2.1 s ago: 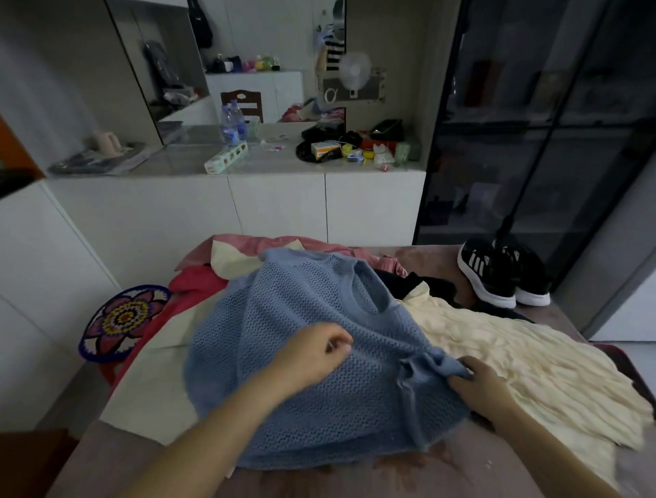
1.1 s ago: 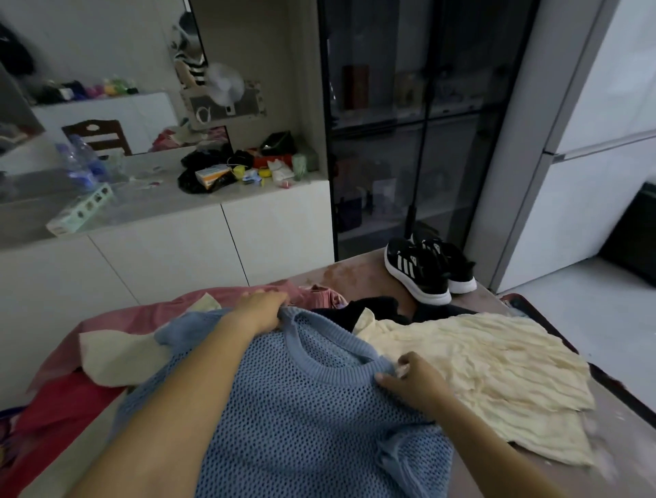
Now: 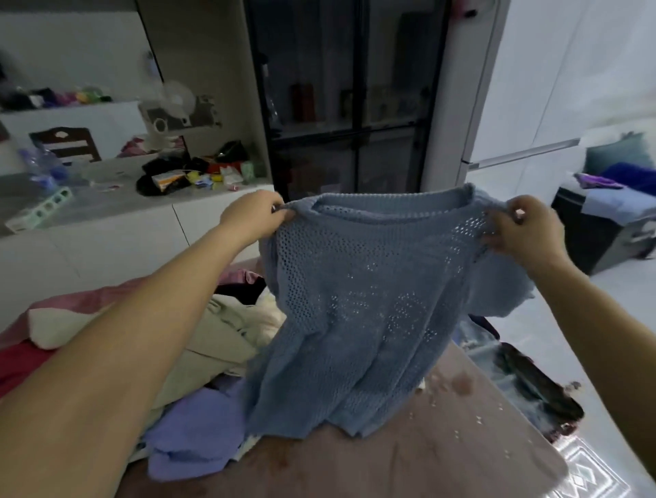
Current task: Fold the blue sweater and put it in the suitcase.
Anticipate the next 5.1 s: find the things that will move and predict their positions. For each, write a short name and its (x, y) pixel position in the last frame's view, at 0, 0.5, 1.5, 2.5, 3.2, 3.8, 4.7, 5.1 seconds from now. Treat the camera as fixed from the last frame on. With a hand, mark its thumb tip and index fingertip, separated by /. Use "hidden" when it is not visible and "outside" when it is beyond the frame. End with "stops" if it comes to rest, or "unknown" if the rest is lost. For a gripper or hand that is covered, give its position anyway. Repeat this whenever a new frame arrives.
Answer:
blue knit sweater: (369, 308) (517, 234) (356, 410) (365, 407) (377, 405) (380, 425) (383, 414) (392, 423)
left hand: (295, 210)/(278, 220) (403, 123)/(381, 126) (212, 381)/(225, 379) outside outside outside (303, 326)/(294, 327) (327, 398)/(322, 374)
right hand: (495, 213)/(496, 212) outside outside (371, 412)/(378, 399) (510, 436)/(493, 428) (484, 395)/(482, 398) (423, 333)/(419, 334) (418, 332)/(417, 332)

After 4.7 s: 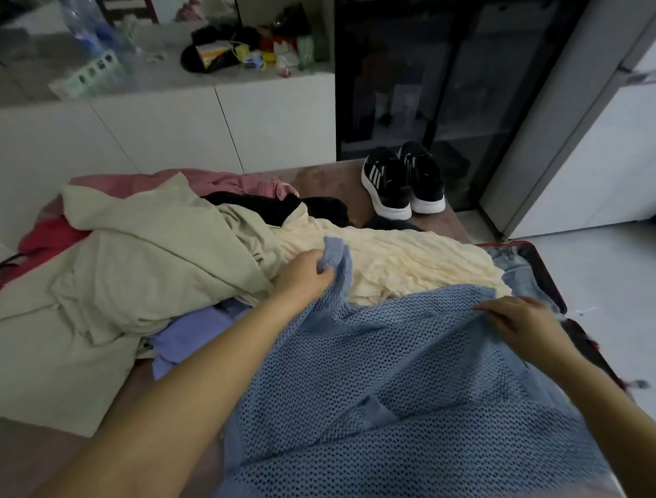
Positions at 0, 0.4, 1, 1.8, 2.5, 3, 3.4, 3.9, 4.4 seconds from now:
blue knit sweater: (405, 390) (413, 406) (410, 392) (412, 412) (407, 415) (415, 416) (419, 417) (433, 419) (487, 435)
left hand: (332, 266)/(322, 263) (341, 358)/(343, 328) (297, 351)/(307, 327) (325, 421)/(330, 376) (275, 377)/(263, 359) (273, 381)/(273, 363) (264, 407)/(288, 402) (232, 418)/(286, 413) (481, 351)/(464, 340)
right hand: (486, 312)/(478, 309) (479, 307)/(475, 304) (497, 299)/(493, 294) (469, 362)/(455, 330) (393, 442)/(381, 397) (256, 494)/(258, 476) (301, 473)/(290, 452) (331, 478)/(317, 457) outside/(542, 466)

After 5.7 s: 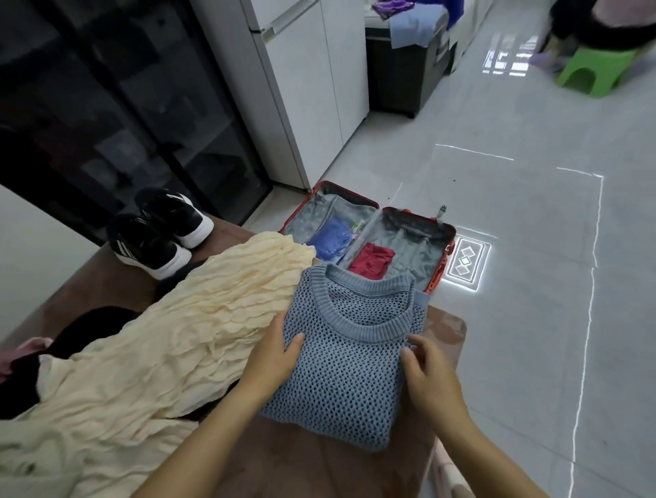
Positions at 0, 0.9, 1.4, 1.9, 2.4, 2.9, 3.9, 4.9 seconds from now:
blue knit sweater: (348, 354) (350, 369) (361, 397) (432, 372) (534, 231) (454, 210) (387, 230) (390, 222)
left hand: (303, 328)/(293, 302) (317, 354)/(277, 326) (311, 379)/(311, 346) (410, 363)/(378, 320) (518, 223)/(479, 208) (451, 207)/(429, 201) (386, 231)/(381, 221) (401, 256)/(384, 249)
right hand: (397, 348)/(405, 334) (382, 343)/(405, 325) (398, 362)/(388, 329) (451, 359)/(439, 309) (536, 236)/(518, 211) (465, 223)/(454, 210) (389, 232)/(394, 228) (408, 238)/(405, 237)

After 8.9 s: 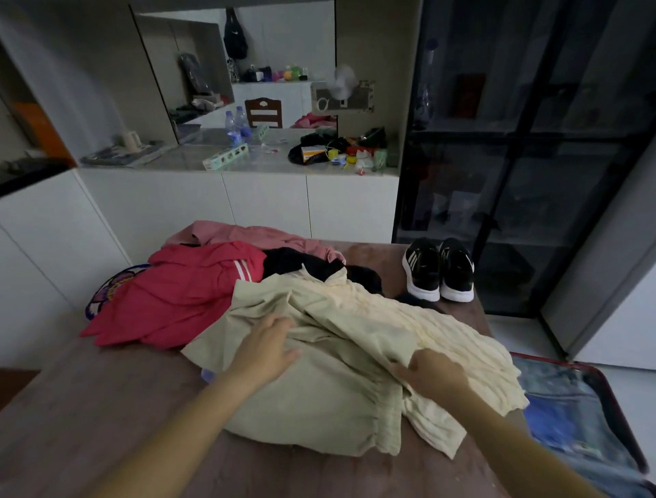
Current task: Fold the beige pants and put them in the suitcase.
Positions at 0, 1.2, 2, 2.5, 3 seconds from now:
beige drawstring pants: (313, 365) (282, 355) outside outside outside
left hand: (304, 347)/(293, 316) (311, 325)/(341, 336) outside unknown
right hand: (389, 365)/(413, 376) (254, 398)/(342, 330) unknown

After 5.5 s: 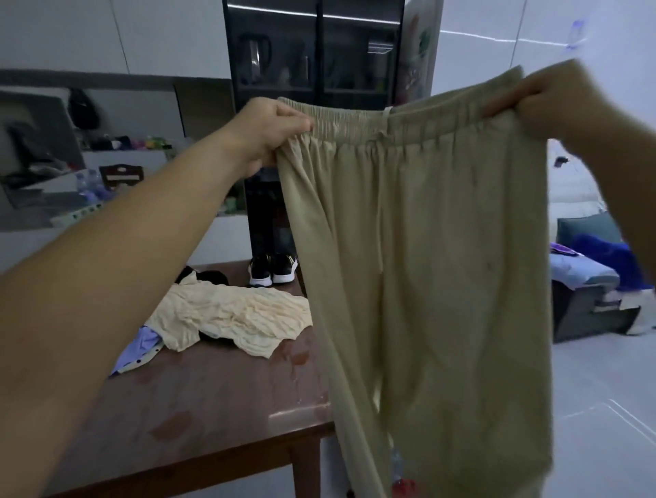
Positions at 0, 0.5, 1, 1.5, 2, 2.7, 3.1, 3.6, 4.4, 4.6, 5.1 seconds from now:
beige drawstring pants: hidden (321, 322) (313, 315) (298, 340) (282, 333) (224, 314) (193, 309) (73, 266) (233, 301) (227, 312) (212, 323)

